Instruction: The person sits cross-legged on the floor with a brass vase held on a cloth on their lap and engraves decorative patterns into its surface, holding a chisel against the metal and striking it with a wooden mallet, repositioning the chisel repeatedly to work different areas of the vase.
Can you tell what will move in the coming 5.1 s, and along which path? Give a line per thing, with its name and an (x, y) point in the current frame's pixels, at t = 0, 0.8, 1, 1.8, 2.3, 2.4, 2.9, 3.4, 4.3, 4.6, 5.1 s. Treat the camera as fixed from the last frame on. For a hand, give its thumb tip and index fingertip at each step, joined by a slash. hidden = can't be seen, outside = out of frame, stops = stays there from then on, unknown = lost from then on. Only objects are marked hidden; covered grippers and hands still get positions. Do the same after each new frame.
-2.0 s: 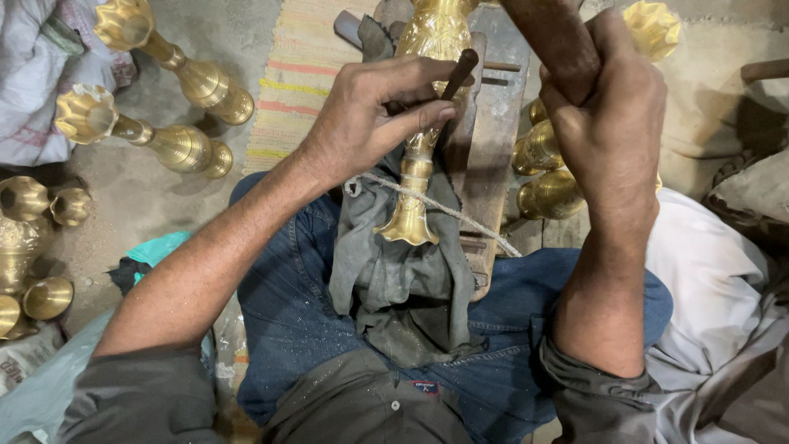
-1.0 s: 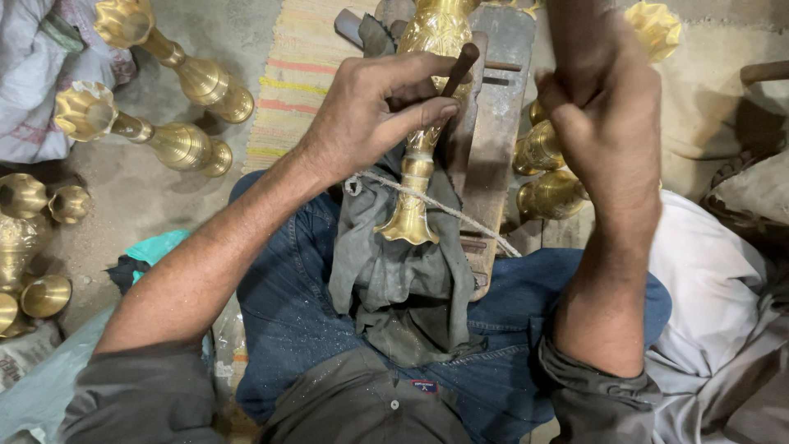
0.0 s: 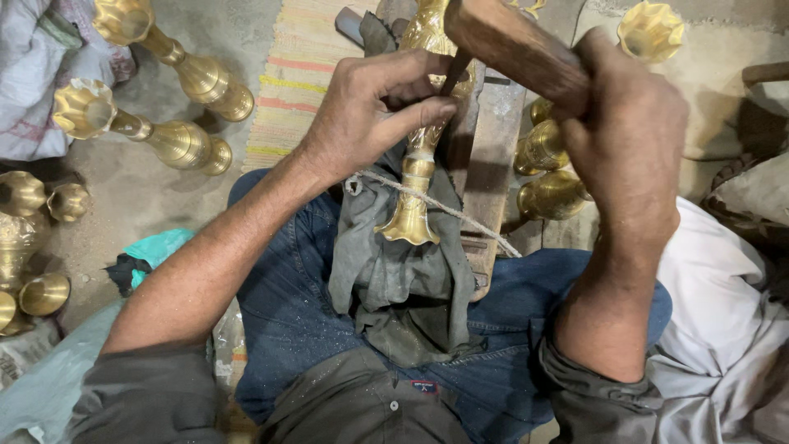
dark metal chisel: (450, 80) (444, 76) (444, 74) (344, 160) (434, 73) (439, 74) (445, 78) stops
wooden block mallet: (536, 62) (569, 46) (545, 48) (498, 8) outside outside (567, 33) (548, 31) (545, 38) (594, 15) (540, 38)
left hand: (445, 109)/(447, 69) (444, 107)/(446, 62) (441, 105)/(444, 62) (361, 172)/(353, 145) (445, 94)/(434, 50) (447, 97)/(437, 53) (447, 106)/(439, 64) (445, 101)/(438, 56) (448, 100)/(441, 59) stops
right hand: (568, 88)/(579, 76) (568, 81)/(587, 63) (566, 81)/(585, 69) (443, 78)/outside (476, 55)/outside (496, 36)/outside (617, 41)/(630, 16) (595, 53)/(602, 21) (586, 54)/(599, 9) (580, 52)/(599, 9) (587, 57)/(598, 31)

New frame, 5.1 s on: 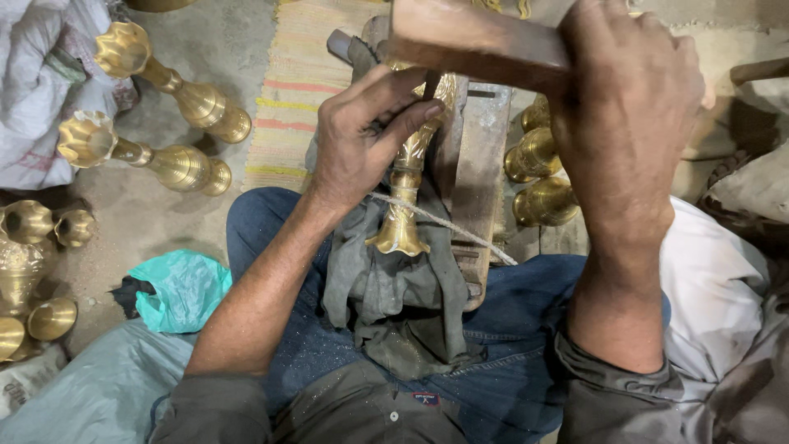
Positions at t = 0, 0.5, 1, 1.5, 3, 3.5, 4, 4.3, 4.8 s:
wooden block mallet: (518, 52) (525, 53) (528, 37) (516, 67) (551, 33) (498, 49) (546, 36) (495, 52) (508, 41)
right hand: (565, 68)/(572, 44) (572, 59)/(578, 38) (564, 62)/(574, 17) (547, 75)/(561, 56) (522, 66)/(538, 31) (542, 71)/(548, 45) (543, 68)/(550, 36) (530, 69)/(537, 44) (546, 61)/(561, 36)

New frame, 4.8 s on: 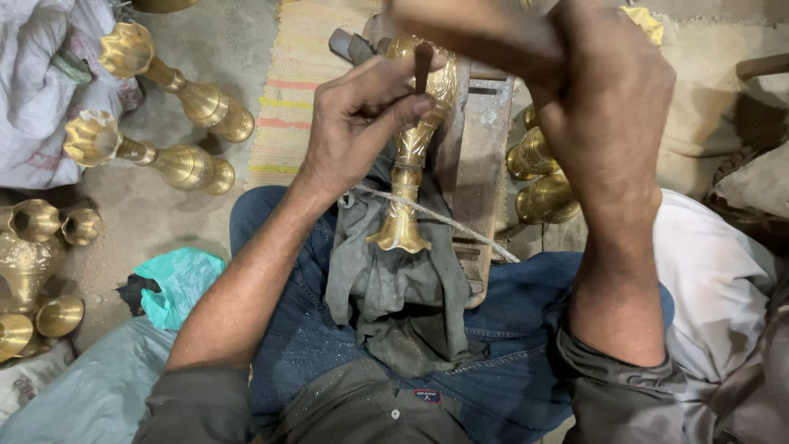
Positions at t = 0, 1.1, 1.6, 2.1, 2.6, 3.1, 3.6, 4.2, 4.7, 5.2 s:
dark metal chisel: (422, 76) (421, 86) (431, 93) (427, 86) (436, 78) stops
wooden block mallet: (508, 37) (548, 22) (518, 32) (541, 28) (519, 26) (500, 47) (522, 26) (509, 33) (533, 36) (595, 20)
right hand: (546, 57)/(561, 31) (541, 57)/(556, 5) (546, 57)/(560, 23) (543, 52)/(553, 5) (565, 49)/(573, 20) (543, 63)/(549, 42) (527, 58)/(548, 26) (528, 57)/(548, 20) (534, 65)/(547, 21) (549, 56)/(569, 23)

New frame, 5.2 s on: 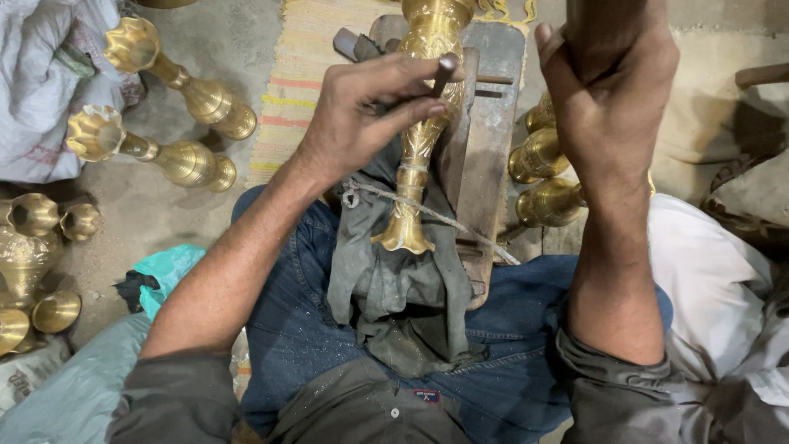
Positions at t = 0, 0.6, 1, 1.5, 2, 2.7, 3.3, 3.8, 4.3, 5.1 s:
dark metal chisel: (440, 81) (450, 84) (430, 85) (430, 70) (358, 99) (416, 78) (415, 74) (416, 75) (417, 76) (420, 80)
wooden block mallet: (602, 27) (514, 42) (525, 33) (511, 47) (476, 29) outside (541, 15) (520, 3) (510, 8) (524, 20)
left hand: (440, 106)/(449, 64) (449, 103)/(460, 70) (435, 112)/(448, 71) (428, 97)/(431, 63) (377, 114)/(368, 80) (438, 90)/(427, 55) (431, 90)/(416, 49) (430, 91)/(416, 52) (431, 95)/(419, 54) (433, 102)/(420, 66)
right hand: (555, 61)/(575, 29) (541, 53)/(568, 43) (566, 65)/(576, 33) (532, 63)/(551, 38) (424, 97)/outside (529, 24)/outside (566, 15)/outside (555, 30)/(573, 20) (543, 37)/(557, 25) (540, 33)/(551, 32)

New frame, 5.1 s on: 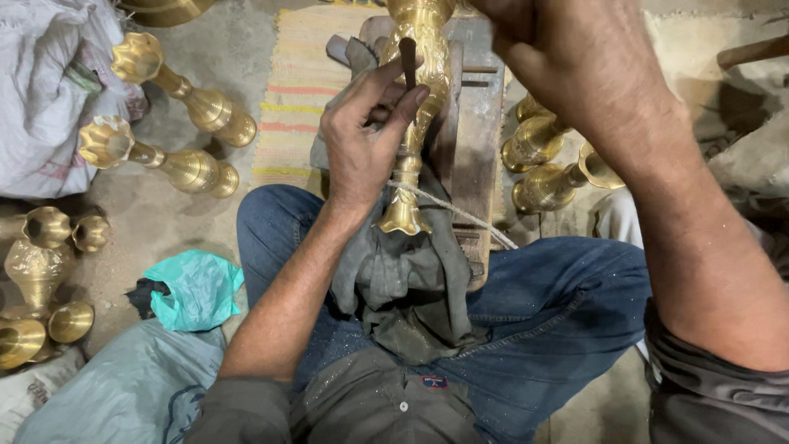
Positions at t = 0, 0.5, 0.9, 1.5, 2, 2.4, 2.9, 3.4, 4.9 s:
dark metal chisel: (409, 74) (412, 74) (412, 79) (414, 81) (422, 91) (424, 93) (428, 103) (394, 100) (449, 92)
wooden block mallet: (503, 10) (494, 28) (487, 20) (512, 23) (501, 48) (494, 37) (513, 69) (526, 33) (541, 50)
left hand: (423, 94)/(408, 60) (422, 98)/(412, 73) (422, 100)/(408, 65) (426, 99)/(412, 69) (432, 110)/(418, 73) (431, 112)/(422, 82) (433, 121)/(424, 90) (402, 109)/(393, 90) (444, 122)/(434, 102)
right hand: (519, 21)/(529, 20) (515, 30)/(522, 30) (524, 36)/(524, 21) (530, 34)/(529, 23) (530, 54)/(534, 28) (543, 66)/(537, 47) (547, 76)/(552, 54) (539, 65)/(561, 37) (534, 91)/(549, 82)

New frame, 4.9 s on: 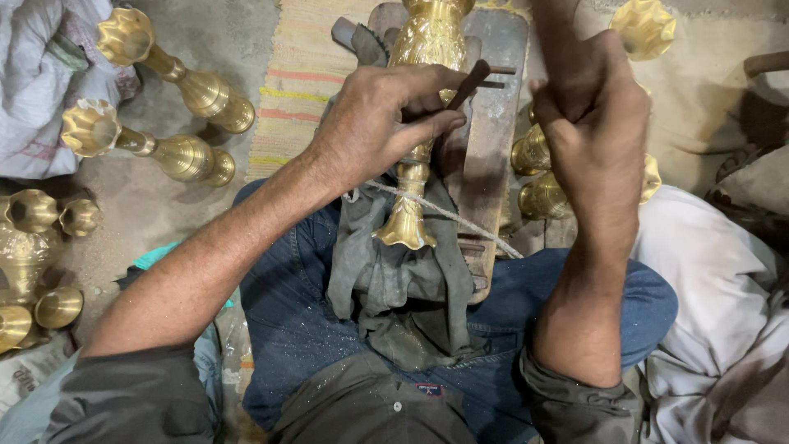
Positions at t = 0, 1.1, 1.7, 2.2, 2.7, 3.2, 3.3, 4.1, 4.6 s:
dark metal chisel: (462, 91) (461, 92) (460, 90) (458, 90) (459, 87) (456, 86) (456, 86) (450, 84) (445, 80)
wooden block mallet: (565, 52) (572, 57) (548, 65) (577, 56) (570, 55) (528, 64) (575, 55) (525, 67) (525, 45)
left hand: (455, 124)/(445, 101) (454, 123)/(456, 93) (453, 120)/(454, 87) (452, 119)/(446, 93) (449, 116)/(454, 86) (449, 116)/(450, 82) (449, 116)/(449, 83) (444, 113)/(442, 80) (444, 104)/(443, 77)
right hand: (554, 96)/(570, 87) (541, 97)/(573, 72) (554, 87)/(572, 80) (545, 101)/(566, 85) (542, 95)/(570, 64) (566, 94)/(579, 81) (562, 102)/(575, 89) (551, 105)/(573, 87) (557, 77)/(569, 45)

